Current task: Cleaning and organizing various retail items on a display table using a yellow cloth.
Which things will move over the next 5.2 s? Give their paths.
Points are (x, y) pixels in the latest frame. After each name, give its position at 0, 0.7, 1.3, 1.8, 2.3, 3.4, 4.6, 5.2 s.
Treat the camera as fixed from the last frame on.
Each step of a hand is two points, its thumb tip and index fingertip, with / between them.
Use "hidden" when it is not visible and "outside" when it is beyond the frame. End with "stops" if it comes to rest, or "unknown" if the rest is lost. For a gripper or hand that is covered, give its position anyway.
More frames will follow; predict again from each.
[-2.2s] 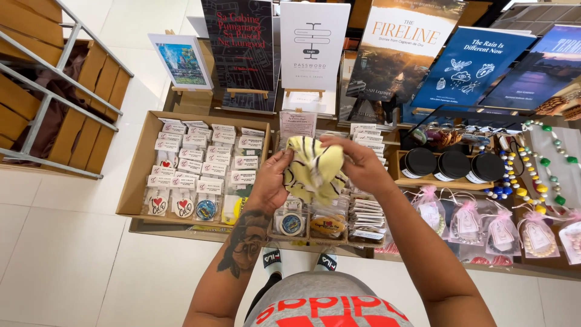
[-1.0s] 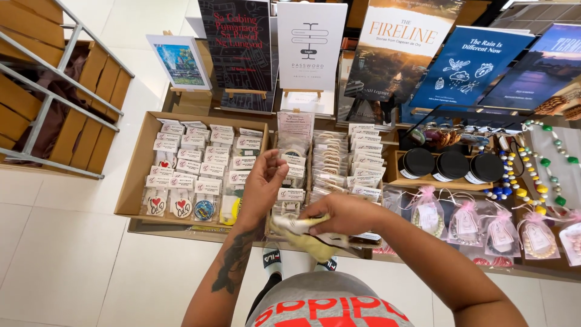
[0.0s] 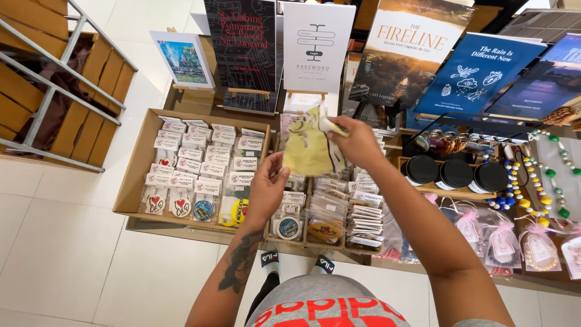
yellow patterned cloth: (311, 145) (351, 180) (369, 175) (354, 165) (351, 160) (343, 175) (377, 205) (382, 207)
left hand: (287, 168)/(283, 155) (324, 173)/(333, 167) (339, 174)/(339, 164) (345, 163)/(342, 145) (339, 192)/(333, 165) (297, 186)/(288, 166) (296, 178)/(270, 171) (301, 177)/(274, 172)
right hand: (329, 139)/(325, 130) (358, 187)/(352, 161) (373, 169)/(367, 156) (351, 162)/(342, 151) (356, 155)/(351, 137) (349, 176)/(345, 157) (379, 203)/(376, 198) (382, 204)/(380, 199)

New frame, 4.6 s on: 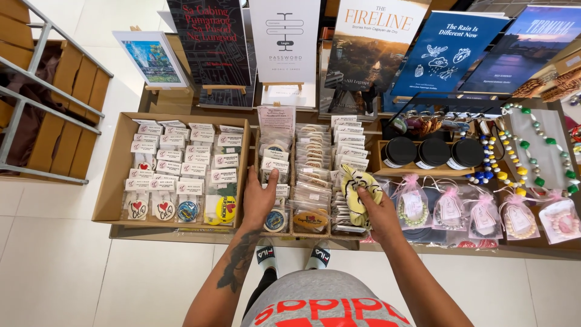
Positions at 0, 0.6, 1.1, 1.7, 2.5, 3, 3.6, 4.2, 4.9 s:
yellow patterned cloth: (360, 191) (364, 193) (365, 195) (370, 192) (331, 173) (258, 179) (261, 182) (272, 187) (317, 193)
woven tray of packaged souvenirs: (312, 181) (315, 181) (315, 181) (321, 182) (268, 163) (198, 166) stops
left hand: (276, 171)/(251, 166) (281, 169)/(255, 167) (283, 173)/(255, 168) (284, 174)/(260, 169) (215, 155)/(207, 153) (139, 153)/(143, 156) (155, 154)/(146, 157) (241, 169)/(219, 147) (322, 220)/(323, 191)
right hand: (361, 189)/(358, 184) (364, 189)/(362, 185) (368, 192)/(364, 188) (370, 193)/(367, 191) (331, 175)/(329, 168) (255, 179)/(259, 166) (267, 181)/(263, 170) (287, 182)/(285, 172) (332, 213)/(332, 186)

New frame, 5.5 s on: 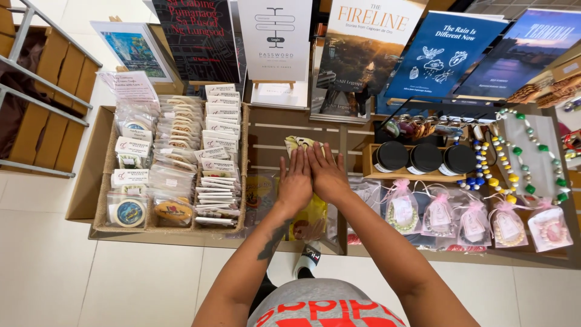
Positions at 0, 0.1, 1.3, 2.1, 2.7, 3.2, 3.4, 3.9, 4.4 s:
yellow patterned cloth: (304, 154) (305, 152) (320, 200) (310, 152) (310, 215) (299, 172) (276, 152) (304, 135) (334, 155)
left hand: (305, 176)/(304, 151) (306, 175)/(304, 149) (320, 230)/(320, 199) (303, 174)/(302, 149) (307, 242)/(304, 215) (303, 195)/(296, 170) (277, 173)/(268, 154) (300, 156)/(296, 135) (326, 182)/(326, 158)
right hand: (315, 173)/(310, 147) (315, 171)/(309, 146) (323, 231)/(326, 201) (313, 170)/(308, 147) (322, 240)/(311, 216) (314, 191)/(301, 166) (282, 167)/(271, 147) (309, 152)/(305, 131) (341, 181)/(336, 157)

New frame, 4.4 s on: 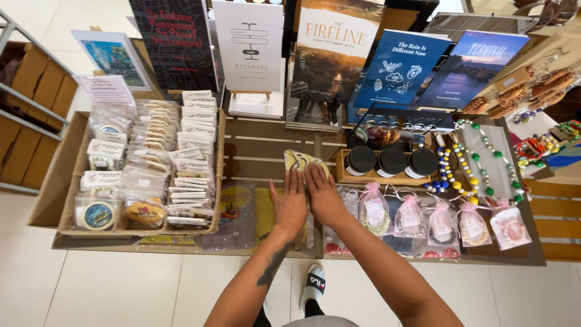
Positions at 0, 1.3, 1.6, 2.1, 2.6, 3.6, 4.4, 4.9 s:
yellow patterned cloth: (304, 169) (276, 193) (308, 212) (320, 233) (396, 240) (414, 210) (380, 206) (346, 194)
wooden tray with three black-lidded jars: (389, 167) (389, 167) (389, 167) (389, 167) (392, 171) (368, 168) (331, 167) (293, 159)
left hand: (298, 195)/(297, 172) (277, 224)/(268, 198) (301, 245)/(301, 218) (327, 196)/(326, 183) (347, 185)/(342, 166) (325, 176)/(321, 167) (287, 177)/(284, 166) (251, 171)/(246, 163)
right hand: (312, 193)/(307, 171) (282, 218)/(278, 194) (314, 240)/(312, 215) (312, 249)/(313, 232) (431, 225)/(415, 216) (417, 185)/(406, 176) (381, 178)/(373, 177) (343, 168)/(334, 166)

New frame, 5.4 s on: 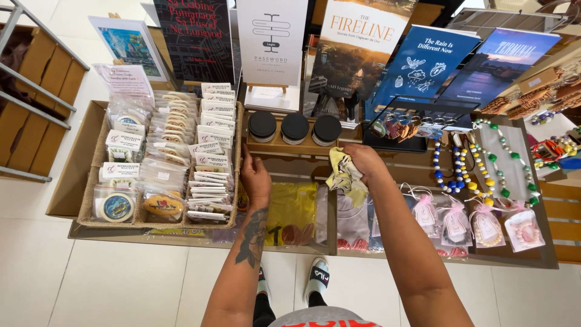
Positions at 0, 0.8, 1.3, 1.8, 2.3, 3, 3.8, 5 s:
yellow patterned cloth: (346, 174) (317, 216) (327, 186) (324, 201) (270, 204) (312, 217) (288, 178) (269, 178)
left hand: (257, 158)/(244, 143) (299, 219)/(309, 204) (340, 199)/(332, 178) (338, 225)/(329, 198) (283, 223)/(272, 200) (325, 241)/(318, 214) (294, 192)/(291, 172) (271, 196)/(269, 177)
right hand: (344, 151)/(337, 153) (321, 239)/(311, 220) (313, 214)/(317, 184) (314, 235)/(314, 206) (265, 241)/(260, 210) (302, 252)/(303, 221) (280, 210)/(276, 182) (264, 213)/(258, 184)

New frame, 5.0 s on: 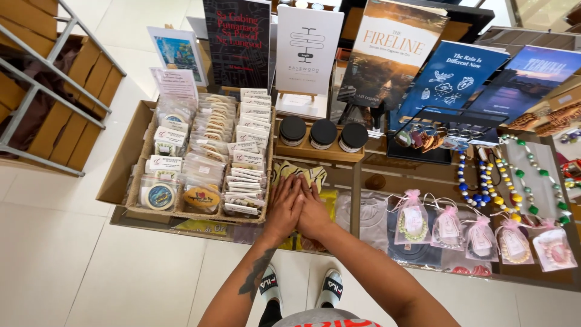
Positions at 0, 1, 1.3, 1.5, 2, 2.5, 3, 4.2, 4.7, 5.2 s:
yellow patterned cloth: (299, 180) (337, 215) (314, 193) (293, 180) (334, 181) (342, 207) (313, 221) (362, 237) (364, 250) (383, 241)
pink pouch with green bracelet: (411, 220) (411, 220) (411, 220) (411, 220) (411, 220) (411, 220) (411, 220) (411, 220) (411, 220) (413, 202)
left hand: (301, 197)/(299, 178) (348, 240)/(341, 215) (324, 215)/(316, 194) (295, 199)/(287, 182) (336, 198)/(332, 180) (343, 235)/(339, 213) (318, 253)/(311, 229) (371, 218)/(365, 204) (400, 220)/(391, 217) (399, 200)/(394, 200)
right hand: (292, 213)/(287, 184) (327, 250)/(327, 220) (305, 230)/(302, 197) (286, 210)/(279, 181) (324, 209)/(323, 181) (328, 237)/(330, 208) (304, 257)/(302, 226) (355, 266)/(346, 245) (369, 282)/(358, 256) (378, 257)/(374, 232)

